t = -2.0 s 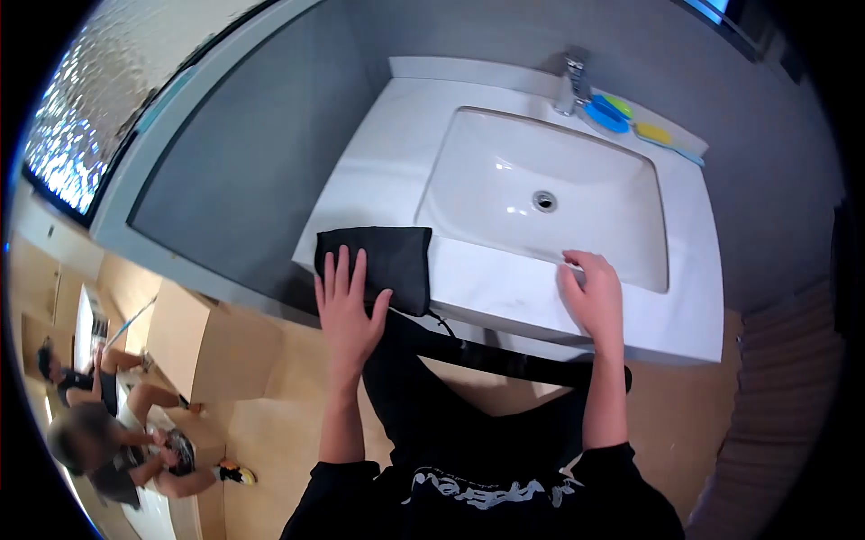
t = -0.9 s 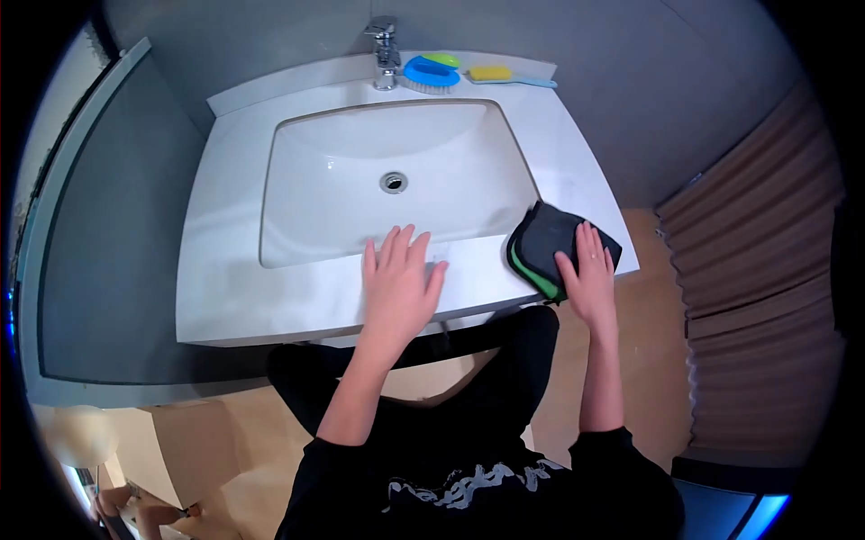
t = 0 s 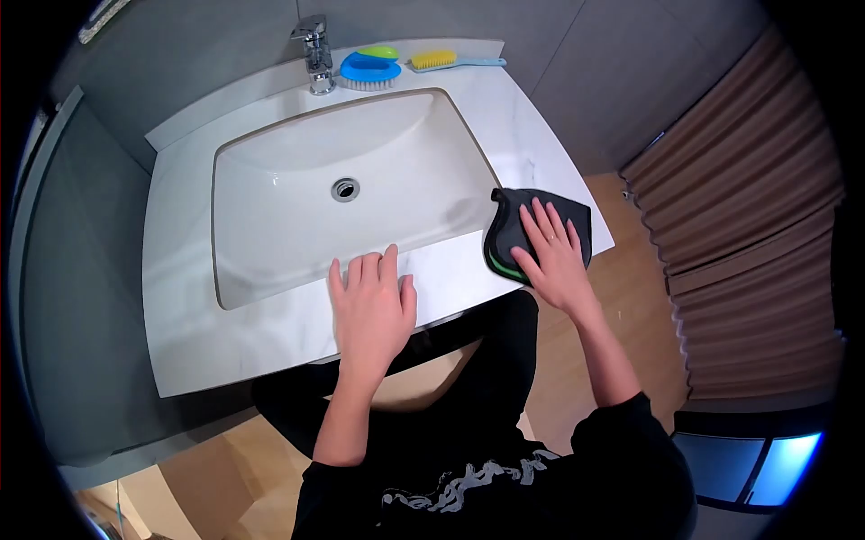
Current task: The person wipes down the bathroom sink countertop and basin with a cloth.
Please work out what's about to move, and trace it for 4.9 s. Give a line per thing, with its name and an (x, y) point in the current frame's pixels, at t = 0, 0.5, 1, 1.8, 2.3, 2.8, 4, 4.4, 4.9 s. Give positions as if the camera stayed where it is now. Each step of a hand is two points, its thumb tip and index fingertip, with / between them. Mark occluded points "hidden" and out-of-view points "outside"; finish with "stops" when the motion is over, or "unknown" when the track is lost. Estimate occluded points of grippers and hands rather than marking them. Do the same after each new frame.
dark gray and green cleaning cloth: (537, 235) (504, 108) (523, 147) (534, 248) (522, 137) (497, 92) (523, 161) (518, 123) (503, 264)
right hand: (516, 252)/(527, 209) (477, 108)/(494, 91) (499, 159)/(507, 130) (501, 250)/(548, 220) (490, 124)/(522, 104) (480, 79)/(505, 71) (490, 150)/(506, 121) (495, 107)/(517, 94) (469, 281)/(493, 235)

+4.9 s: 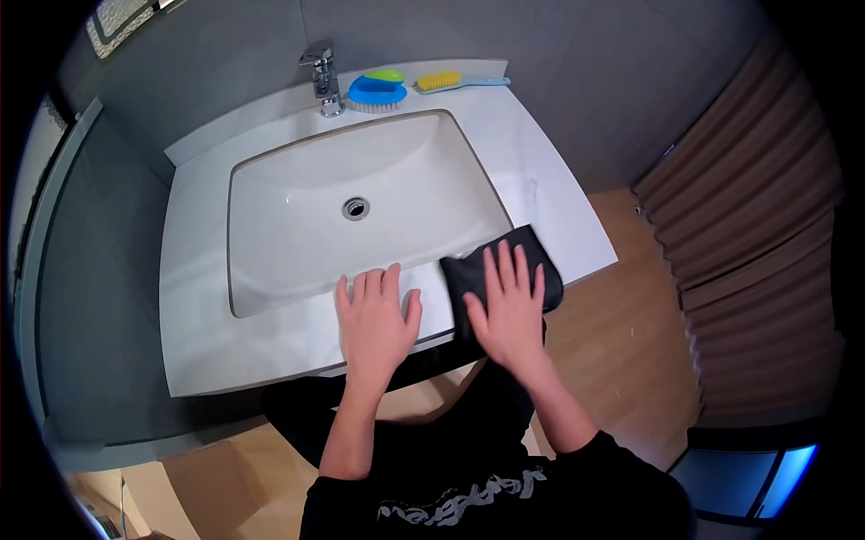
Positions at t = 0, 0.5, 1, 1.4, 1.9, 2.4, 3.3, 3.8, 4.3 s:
dark gray and green cleaning cloth: (501, 281) (575, 245) (440, 297) (440, 299) (569, 253) (547, 233) (514, 164) (551, 258) (517, 151)
right hand: (469, 297)/(492, 252) (554, 232)/(576, 205) (409, 314)/(413, 264) (408, 316)/(413, 267) (569, 248)/(588, 218) (514, 225)/(541, 192) (481, 155)/(500, 131) (529, 267)/(544, 226) (487, 140)/(503, 118)

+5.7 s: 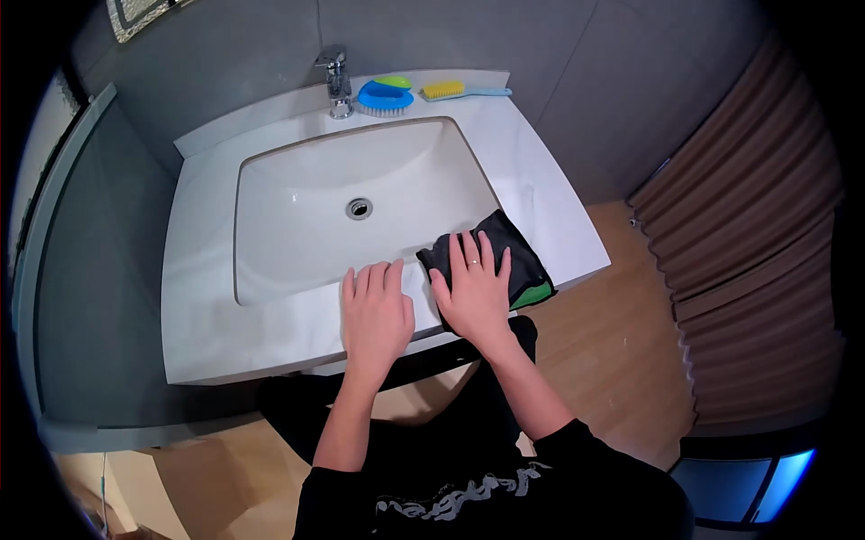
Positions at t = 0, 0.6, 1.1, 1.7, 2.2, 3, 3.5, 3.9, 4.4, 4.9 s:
dark gray and green cleaning cloth: (488, 271) (513, 264) (468, 292) (455, 288) (448, 290) (198, 349) (328, 323) (350, 321) (192, 351) (320, 322)
left hand: (399, 295)/(396, 263) (405, 289)/(396, 264) (407, 288)/(397, 265) (498, 285)/(478, 246) (499, 298)/(478, 253) (198, 328)/(174, 308) (383, 295)/(336, 271) (414, 326)/(380, 282) (197, 335)/(173, 317) (379, 310)/(331, 278)
right hand: (435, 273)/(457, 237) (499, 266)/(510, 231) (437, 302)/(445, 257) (511, 220)/(524, 196) unknown

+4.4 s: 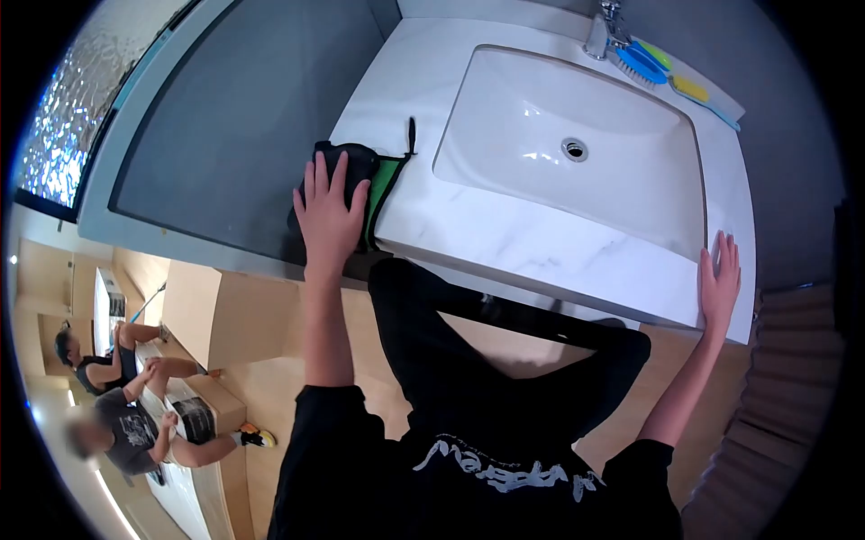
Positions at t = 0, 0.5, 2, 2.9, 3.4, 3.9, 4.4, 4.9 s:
dark gray and green cleaning cloth: (347, 197) (519, 237) (578, 260) (558, 258) (552, 260) (544, 266) (388, 250) (341, 117)
left hand: (364, 184)/(342, 155) (580, 259)/(555, 202) (562, 317)/(567, 312) (491, 281)/(476, 234) (507, 304)/(506, 265) (508, 280)/(515, 265) (305, 223)/(308, 195) (266, 51)/(268, 47)
right hand: (706, 253)/(721, 233) (706, 255)/(722, 235) (653, 262)/(660, 262) (631, 291)/(632, 285) (615, 301)/(615, 276) (602, 254)/(602, 247) (477, 203)/(466, 188) outside

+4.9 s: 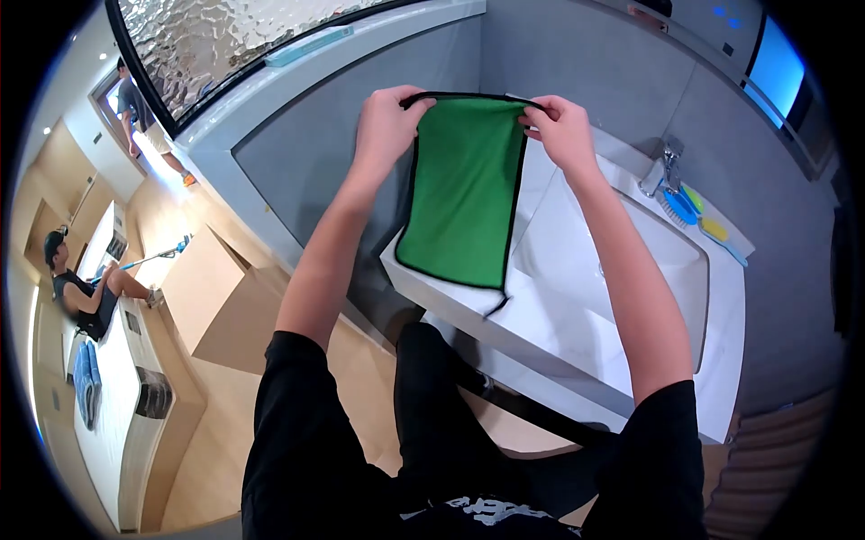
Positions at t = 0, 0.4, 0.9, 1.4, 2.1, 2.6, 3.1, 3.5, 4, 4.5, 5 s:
dark gray and green cleaning cloth: (464, 189) (476, 205) (478, 212) (514, 186) (533, 162) (525, 240) (510, 240) (533, 225) (573, 243) (603, 257) (657, 282)
left hand: (428, 103)/(426, 99) (433, 172)/(436, 167) (473, 202)/(457, 183) (549, 195)/(519, 162) (555, 176)/(542, 141) (549, 256)/(530, 219) (494, 178)/(491, 168) (502, 159)/(505, 152) (522, 183)/(520, 165) stops
right hand: (527, 105)/(523, 106) (529, 186)/(526, 178) (539, 232)/(536, 215) (604, 286)/(603, 275) (598, 301)/(593, 287) (593, 305)/(590, 286) (505, 218)/(513, 225) (530, 205)/(539, 208) unknown

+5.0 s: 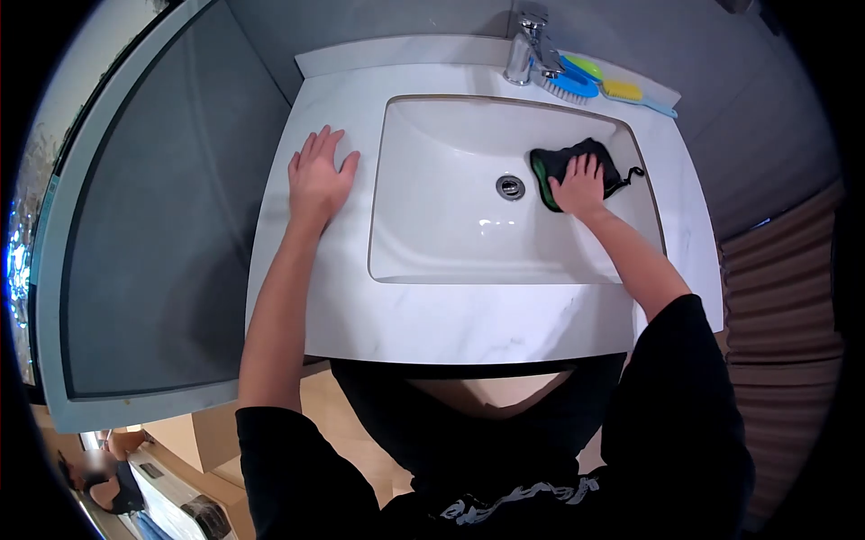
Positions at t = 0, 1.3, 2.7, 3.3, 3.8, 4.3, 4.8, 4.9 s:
dark gray and green cleaning cloth: (576, 174) (516, 179) (515, 181) (565, 256) (561, 176) (606, 258) (607, 213) (605, 205)
right hand: (552, 180)/(576, 156) (506, 193)/(515, 163) (521, 201)/(507, 177) (589, 279)/(574, 271) (564, 194)/(553, 169) (631, 275)/(618, 275) (615, 228)/(611, 203) (614, 218)/(610, 194)

